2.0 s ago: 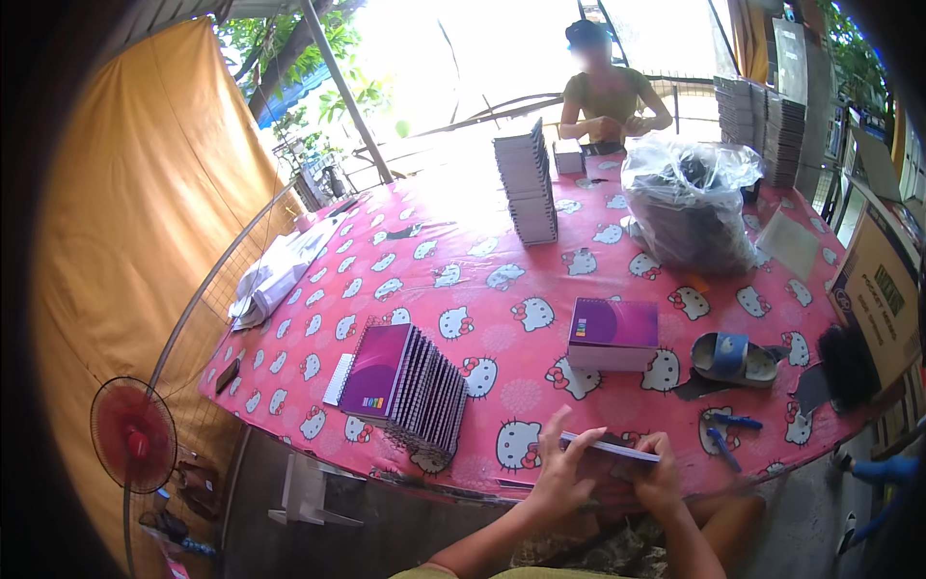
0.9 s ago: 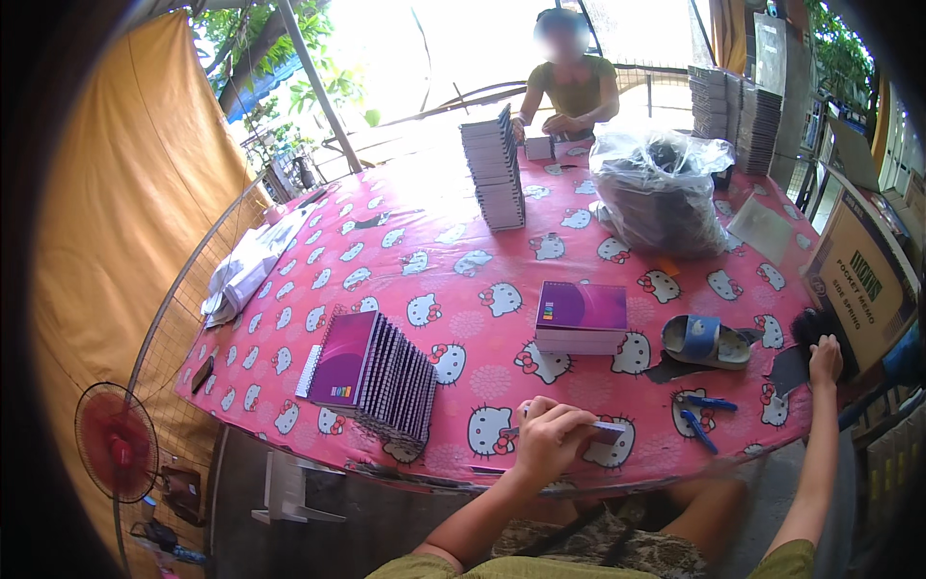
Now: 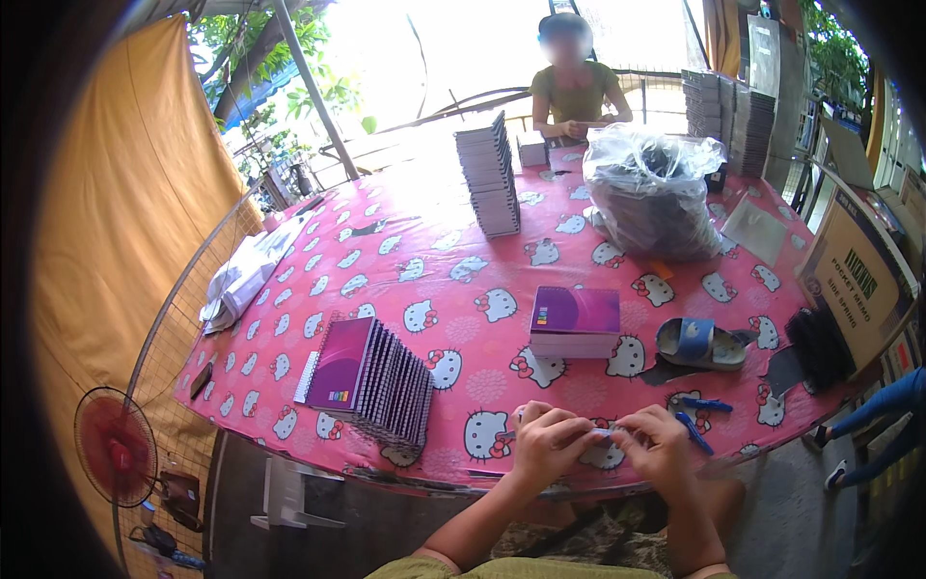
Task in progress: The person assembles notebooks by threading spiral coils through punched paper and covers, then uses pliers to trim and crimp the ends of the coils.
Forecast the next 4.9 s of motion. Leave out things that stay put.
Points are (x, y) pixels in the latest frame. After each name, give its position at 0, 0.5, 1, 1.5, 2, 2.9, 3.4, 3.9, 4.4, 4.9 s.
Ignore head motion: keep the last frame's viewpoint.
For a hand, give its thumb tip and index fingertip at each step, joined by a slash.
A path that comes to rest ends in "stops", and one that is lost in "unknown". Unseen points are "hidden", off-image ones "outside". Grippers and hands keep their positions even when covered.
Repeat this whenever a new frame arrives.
blue slide sandal: (700, 343) (700, 343) (700, 343) (700, 343) (700, 343) (700, 342) (657, 415) (656, 405) (591, 408) (707, 328)
purple notebook: (572, 436) (574, 437) (576, 438) (580, 431) (581, 431) (577, 433) (573, 440) (569, 430) (551, 424) (548, 411)
black spiral coil: (625, 430) (628, 424) (626, 432) (623, 434) (622, 432) (627, 445) (625, 456) (588, 435) (572, 420) (554, 402)
left hand: (595, 436)/(588, 422) (596, 438)/(588, 426) (594, 437)/(589, 425) (592, 436)/(590, 421) (586, 439)/(587, 419) (584, 444)/(585, 424) (583, 450)/(579, 431) (565, 434)/(555, 402) (539, 430)/(538, 411) (538, 432)/(524, 421)
right hand: (619, 436)/(624, 421) (621, 429)/(620, 414) (614, 442)/(612, 424) (611, 438)/(621, 425) (605, 436)/(615, 423) (709, 359)/(730, 337) (642, 436)/(640, 409) (621, 427)/(621, 401) (600, 422)/(601, 399) (705, 383)/(733, 346)

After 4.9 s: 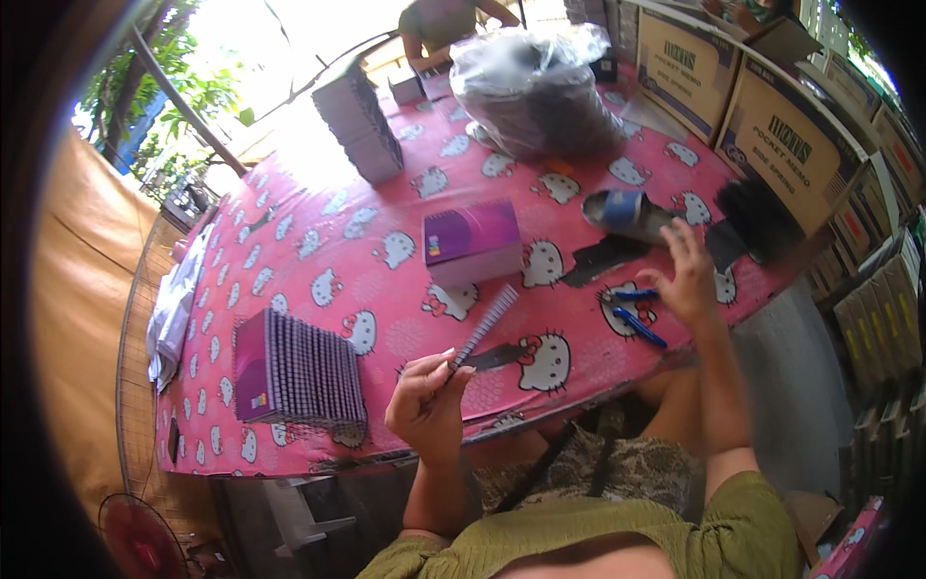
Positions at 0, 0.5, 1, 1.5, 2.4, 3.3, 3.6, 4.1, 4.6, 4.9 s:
blue-handled pliers: (631, 308) (563, 388) (578, 354) (618, 318) stops
purple notebook: (470, 345) (506, 346) (492, 339) (330, 396) (252, 363) stops
stack of unbound purple notebooks: (472, 242) (472, 242) (472, 242) (472, 242) (472, 242) (485, 241) (495, 269) (503, 360) (512, 382) (512, 382)
black spiral coil: (479, 331) (526, 339) (509, 334) (391, 352) (288, 349) hidden hidden hidden hidden hidden
left hand: (465, 370)/(444, 364) (525, 374)/(510, 376) (501, 368)/(483, 366) (266, 456)/(238, 436) (364, 248)/(386, 259) (449, 215)/(460, 228) (439, 254)/(456, 249) (447, 339)/(452, 338) (445, 372)/(420, 321) (461, 346)/(454, 315)
right hand: (642, 274)/(664, 230) (567, 408)/(572, 365) (577, 373)/(577, 339) (335, 366)/(298, 335) (537, 186)/(534, 220) (484, 210)/(495, 238) (494, 243)/(495, 256) (519, 334)/(538, 324) (504, 354)/(512, 330) (497, 355)/(502, 328)

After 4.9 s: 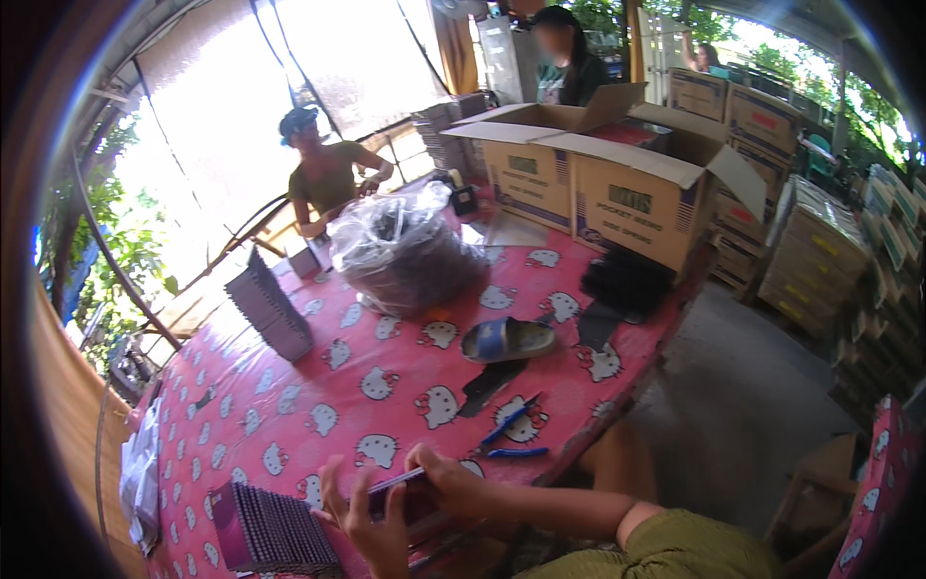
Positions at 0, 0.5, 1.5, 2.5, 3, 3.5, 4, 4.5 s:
blue slide sandal: (508, 342) (508, 342) (508, 342) (508, 342) (508, 342) (508, 342) (504, 327) (440, 417)
black spiral coil: hidden hidden (447, 452) (434, 459) (427, 461) (441, 456) (453, 458) (439, 459)
left hand: (383, 491)/(366, 471) (396, 481)/(389, 479) (407, 479)/(395, 474) (407, 479)/(391, 470) (402, 482)/(389, 478) (399, 491)/(384, 482) (414, 489)/(386, 483) (421, 472)/(375, 457)
right hand: (418, 491)/(412, 470) (593, 311)/(598, 300) (425, 459)/(419, 448) (421, 467)/(420, 452) (418, 468)/(416, 457) (429, 411)/(423, 411) (533, 348)/(526, 324) (457, 422)/(445, 404)

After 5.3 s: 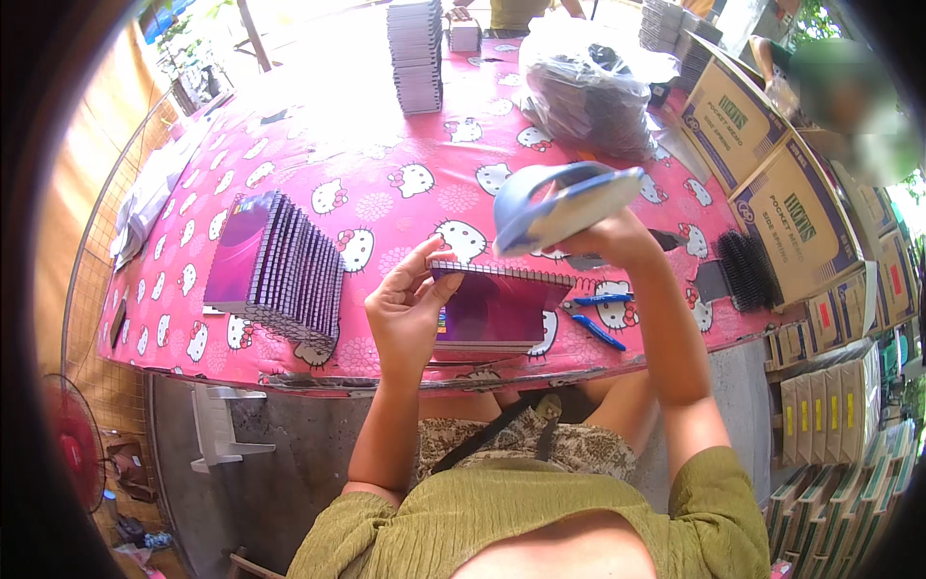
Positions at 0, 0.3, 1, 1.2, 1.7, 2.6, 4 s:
blue slide sandal: (564, 207) (570, 207) (562, 238) stops
blue-handled pliers: (593, 313) (593, 313) (593, 313) (593, 313) (599, 336) (618, 295) (635, 296)
purple notebook: (499, 301) (501, 297) (500, 296) (498, 294) (494, 291) (202, 226) (245, 239)
black spiral coil: (514, 272) (510, 263) (510, 267) (510, 264) (522, 300) (163, 197) (254, 244)
left hand: (458, 275)/(436, 239) (459, 269)/(444, 236) (449, 270)/(434, 244) (453, 267)/(442, 254) (509, 338)/(498, 329) (137, 265)/(160, 306) (417, 301)/(409, 271)
right hand: (553, 240)/(541, 212) (593, 235)/(601, 200) (573, 288)/(588, 256) (589, 307)/(616, 264) (588, 357)/(605, 323) (616, 304)/(631, 284) (523, 299)/(545, 261)

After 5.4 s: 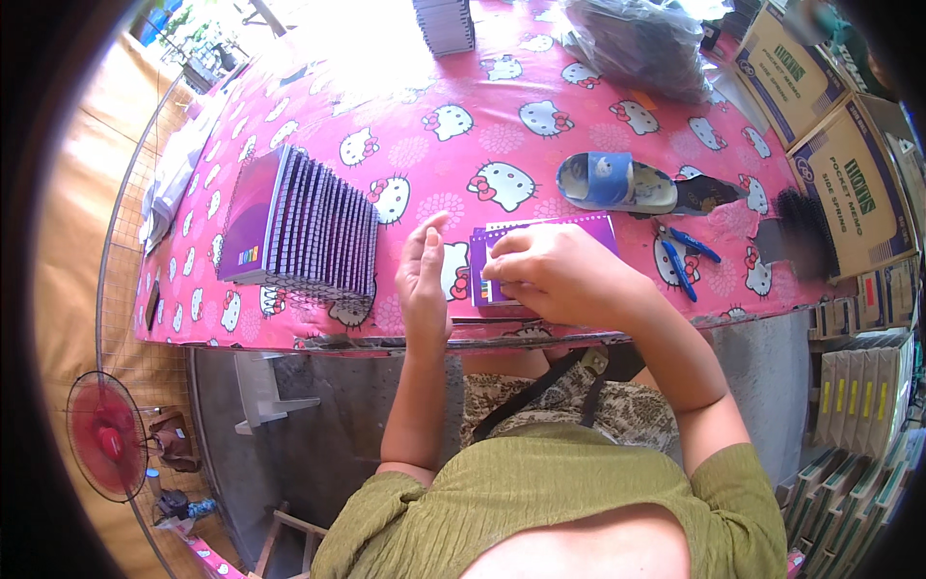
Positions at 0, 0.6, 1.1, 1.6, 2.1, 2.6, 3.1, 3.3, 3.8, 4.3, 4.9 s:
blue slide sandal: (616, 184) (616, 184) (616, 184) (616, 184) (616, 184) (616, 184) (616, 184) (616, 184) (616, 175) (697, 222) (575, 163)
purple notebook: (547, 256) (562, 243) (551, 251) (561, 253) (556, 255) (557, 259) (555, 257) (559, 258) (565, 253) (570, 262) (555, 259)
black spiral coil: hidden hidden hidden hidden (637, 253) (621, 250) (610, 250) (614, 255) (618, 255) (598, 252) (563, 235)
left hand: (427, 234)/(444, 217) (497, 249)/(500, 202) (552, 241)/(541, 221) (553, 231)/(548, 221) (575, 251)/(559, 232) (578, 251)/(561, 240) (583, 257)/(576, 236) (583, 258)/(577, 238) (584, 256)/(561, 221) (573, 261)/(550, 220) (503, 243)/(480, 201)
right hand: (519, 282)/(490, 270) (589, 266)/(610, 232) (594, 256)/(603, 234) (772, 209)/(776, 200) (630, 257)/(634, 234) (613, 255)/(625, 236) (602, 263)/(620, 244) (611, 256)/(619, 244) (635, 215)/(649, 190) (640, 208)/(643, 188) (609, 208)/(595, 178)

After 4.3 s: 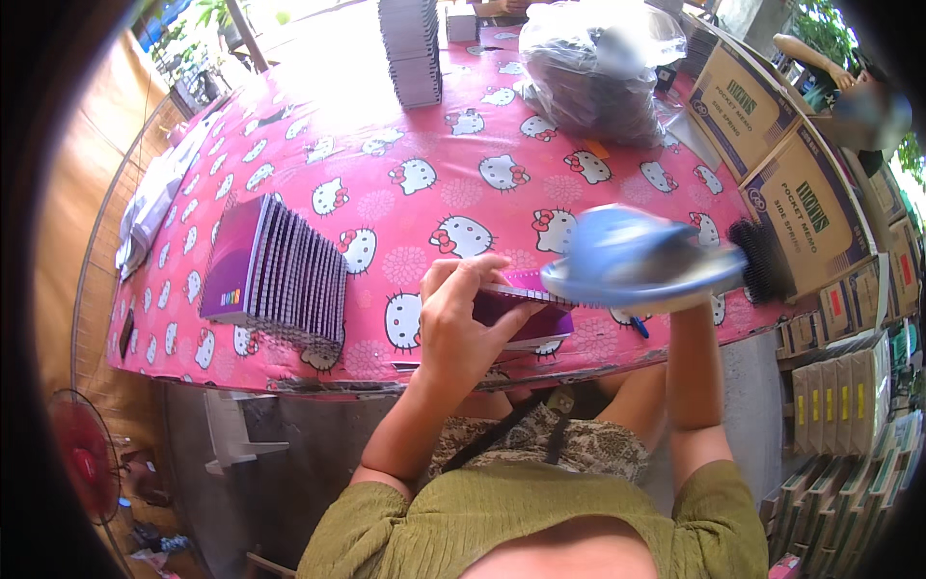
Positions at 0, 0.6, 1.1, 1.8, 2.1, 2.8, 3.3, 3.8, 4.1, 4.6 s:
blue slide sandal: (641, 263) (523, 217) (561, 240) stops
blue-handled pliers: (637, 324) (637, 324) (637, 324) (637, 324) (620, 301) (551, 379) (627, 301) (641, 310) stops
purple notebook: (521, 308) (508, 305) (508, 306) (519, 306) (475, 287) (497, 303) (171, 260) (233, 265) (244, 259) (244, 259)
black spiral coil: (547, 298) (515, 284) (510, 282) (526, 283) (511, 279) (526, 301) (183, 243) (255, 261) (259, 235) hidden
left hand: (524, 307)/(501, 271) (458, 293)/(437, 254) (456, 295)/(441, 265) (474, 289)/(456, 269) (503, 333)/(496, 318) (497, 340)/(492, 330) (149, 169)/(161, 170) (250, 200)/(261, 193) (196, 274)/(217, 256) (371, 333)/(371, 307)
right hand: (587, 255)/(589, 236) (554, 258)/(542, 231) (585, 236)/(591, 197) (636, 257)/(655, 242) (614, 305)/(636, 279) (553, 384)/(530, 375) (614, 304)/(630, 281) (545, 312)/(561, 300) (552, 315)/(567, 300) (480, 363)/(465, 322)

